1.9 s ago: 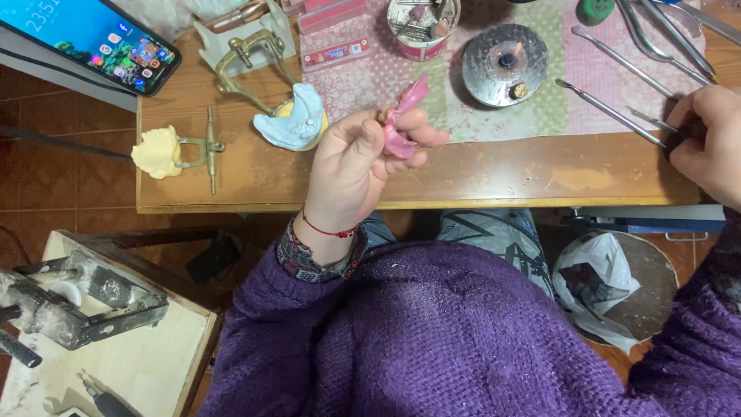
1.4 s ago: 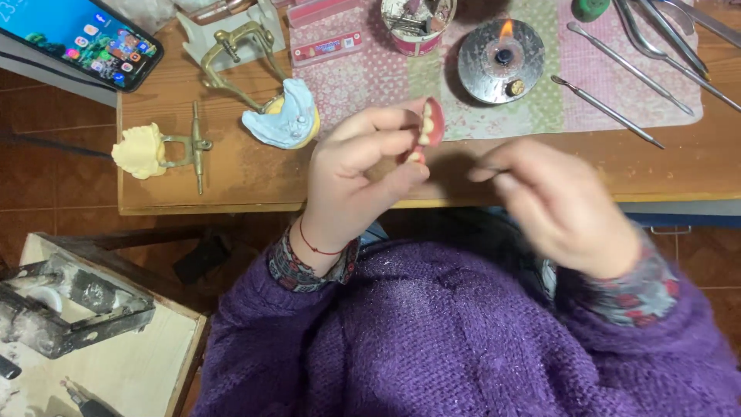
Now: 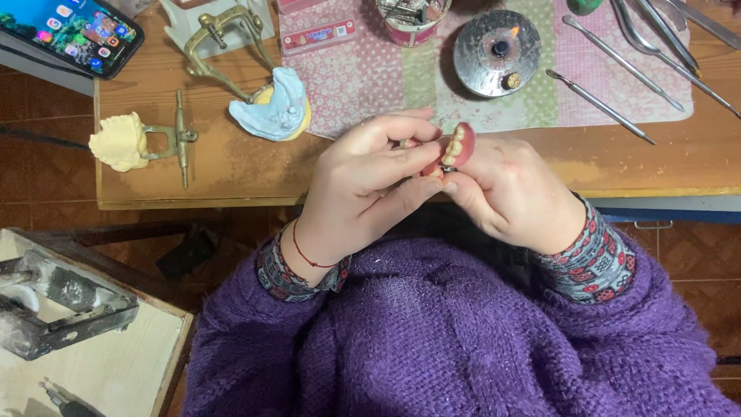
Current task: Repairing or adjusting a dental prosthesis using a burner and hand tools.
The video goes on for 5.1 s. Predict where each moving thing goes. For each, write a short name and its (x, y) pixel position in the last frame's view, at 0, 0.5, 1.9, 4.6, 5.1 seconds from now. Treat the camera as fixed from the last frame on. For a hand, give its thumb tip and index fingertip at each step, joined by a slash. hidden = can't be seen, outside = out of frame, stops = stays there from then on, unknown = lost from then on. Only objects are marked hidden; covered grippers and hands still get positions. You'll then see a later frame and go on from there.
pink denture with teeth: (453, 154) (456, 163) (460, 168) (411, 126) (420, 140)
left hand: (440, 183)/(446, 152) (445, 191)/(448, 154) (446, 196)/(449, 157) (400, 160)/(397, 147) (420, 178)/(413, 167)
right hand: (442, 181)/(436, 165) (446, 188)/(430, 173) (453, 189)/(442, 185) unknown

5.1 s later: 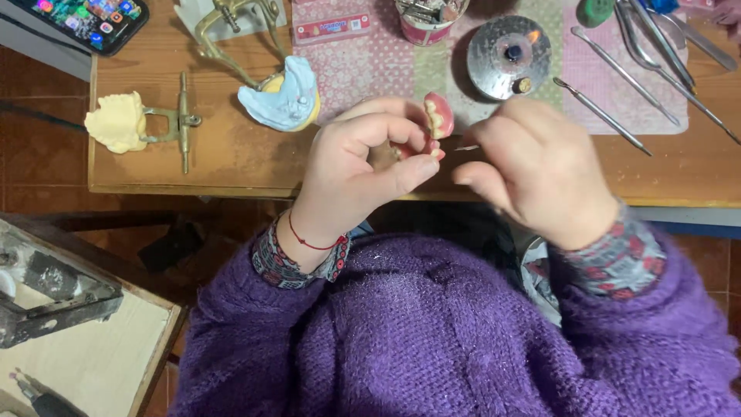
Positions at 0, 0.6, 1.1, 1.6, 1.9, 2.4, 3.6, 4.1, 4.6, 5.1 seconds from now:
pink denture with teeth: (434, 127) (436, 145) (432, 151) (433, 159) (438, 165) (451, 171) (410, 132) (415, 150) stops
small steel scalpel: (468, 147) (450, 152) hidden hidden hidden hidden (716, 323) (715, 266) (651, 116) (665, 138)
left hand: (432, 165)/(425, 154) (434, 181)/(421, 168) (436, 187)/(418, 171) (439, 192)/(417, 176) (442, 199)/(422, 179) (444, 197)/(425, 183) (392, 158)/(388, 152) (405, 158)/(399, 146) (390, 178)/(398, 151) (400, 178)/(401, 162)
right hand: (457, 169)/(483, 140) (435, 182)/(472, 146) (441, 184)/(464, 153) (449, 189)/(456, 160) (446, 200)/(450, 169) (458, 207)/(459, 197) (691, 323)/(690, 327) (701, 278)/(713, 281) (673, 141)/(663, 134) (504, 170)/(507, 145)

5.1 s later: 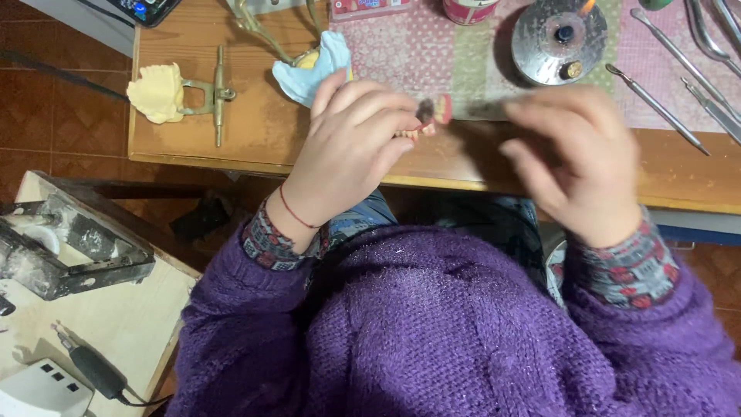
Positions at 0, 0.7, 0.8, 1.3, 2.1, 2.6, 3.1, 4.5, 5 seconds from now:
pink denture with teeth: (428, 118) (435, 143) (430, 144) (335, 79) (333, 95) (334, 95) (335, 88) (329, 92) (320, 95)
left hand: (408, 143)/(411, 127) (400, 142)/(422, 147) (381, 152)/(398, 149) (328, 105)/(318, 91) (327, 111)/(317, 93) (328, 115)/(318, 97) (323, 119)/(320, 103) (304, 120)/(314, 102) (284, 127)/(271, 105)
right hand: (517, 139)/(522, 110) (473, 143)/(469, 123) (466, 143)/(464, 122) (388, 61)/(392, 51) (352, 93)/(337, 76) (355, 83)/(340, 71) (374, 61)/(345, 61) (378, 66)/(340, 63) (348, 12)/outside

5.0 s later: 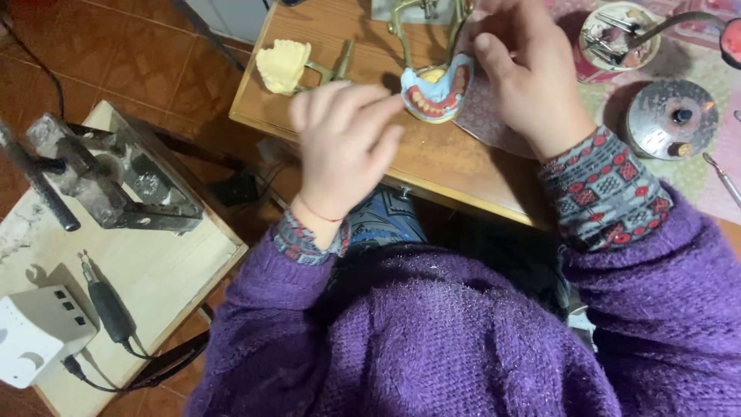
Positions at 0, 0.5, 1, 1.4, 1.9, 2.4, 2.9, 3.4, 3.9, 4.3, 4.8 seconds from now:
pink denture with teeth: (438, 104) (460, 94) (458, 100) (450, 103) (450, 104) (447, 66) (453, 87) (452, 81) (469, 76) stops
left hand: (392, 122)/(392, 99) (443, 118)/(444, 100) (447, 116)/(445, 100) (446, 116)/(441, 100) (447, 113)/(442, 100) (436, 104)/(432, 83) (421, 109)/(438, 105) (432, 110)/(442, 102) (458, 112)/(456, 96) (464, 112)/(464, 93) (458, 116)/(453, 95)
right hand: (483, 41)/(488, 13) (504, 52)/(515, 24) (482, 91)/(471, 60) (463, 111)/(459, 90) (468, 108)/(463, 86) (502, 70)/(510, 31) (506, 64)/(514, 35) (492, 84)/(507, 87) (472, 108)/(477, 103) (477, 104)/(480, 102) (484, 103)/(480, 103)

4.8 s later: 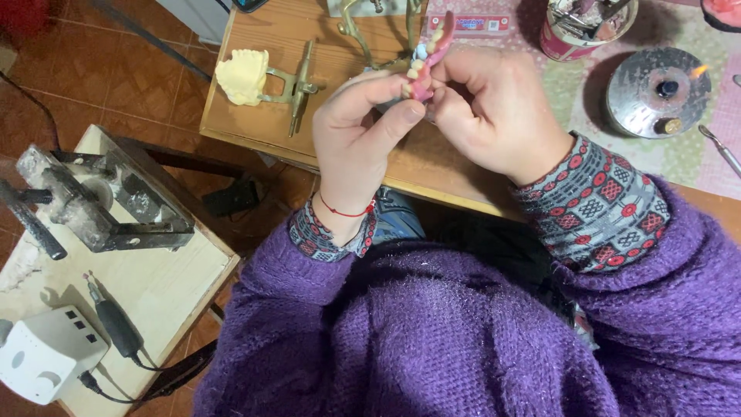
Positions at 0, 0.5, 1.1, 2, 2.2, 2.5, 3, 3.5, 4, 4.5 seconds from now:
pink denture with teeth: (426, 64) (420, 78) (408, 100) (413, 94) (413, 94) (410, 107) (392, 142) (433, 175) (443, 191) (472, 191)
articulator base with blue dental cast: (388, 53) (388, 53) (388, 53) (388, 53) (388, 53) (392, 90) (377, 124) (409, 168) (422, 184) (458, 185)
articulator arm with yellow dental cast: (251, 79) (251, 79) (251, 79) (251, 79) (251, 79) (265, 77) (201, 80) (343, 47) (325, 53) (385, 130)
left hand: (416, 109)/(407, 87) (408, 105)/(400, 88) (407, 113)/(403, 95) (388, 117)/(377, 92) (287, 102)/(228, 73) (286, 93)/(239, 72) (234, 79)/(195, 43) (369, 62)/outside (356, 51)/outside (393, 105)/(375, 50)
right hand: (441, 91)/(439, 92) (483, 34)/(493, 35) (432, 94)/(428, 81) (452, 60)/(432, 36) (431, 24)/outside (418, 28)/(415, 22) (407, 73)/(411, 84) (457, 23)/(401, 58) (461, 48)/(403, 77) (446, 31)/(436, 97)

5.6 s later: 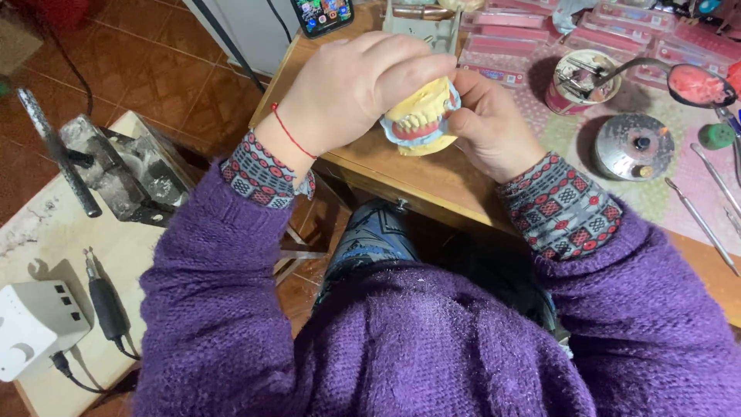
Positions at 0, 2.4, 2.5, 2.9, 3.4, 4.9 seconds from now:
green burner cap: (716, 136) (716, 136) (716, 136) (678, 123) (634, 107) (616, 80)
pink cup of small tools: (581, 82) (581, 82) (581, 82) (581, 82) (575, 46) (553, 51)
right hand: (451, 117)/(424, 84) (647, 244)/(648, 225) (686, 212)/(685, 200) (666, 97)/(703, 98) (616, 125)/(649, 113) (523, 210)/(585, 173)

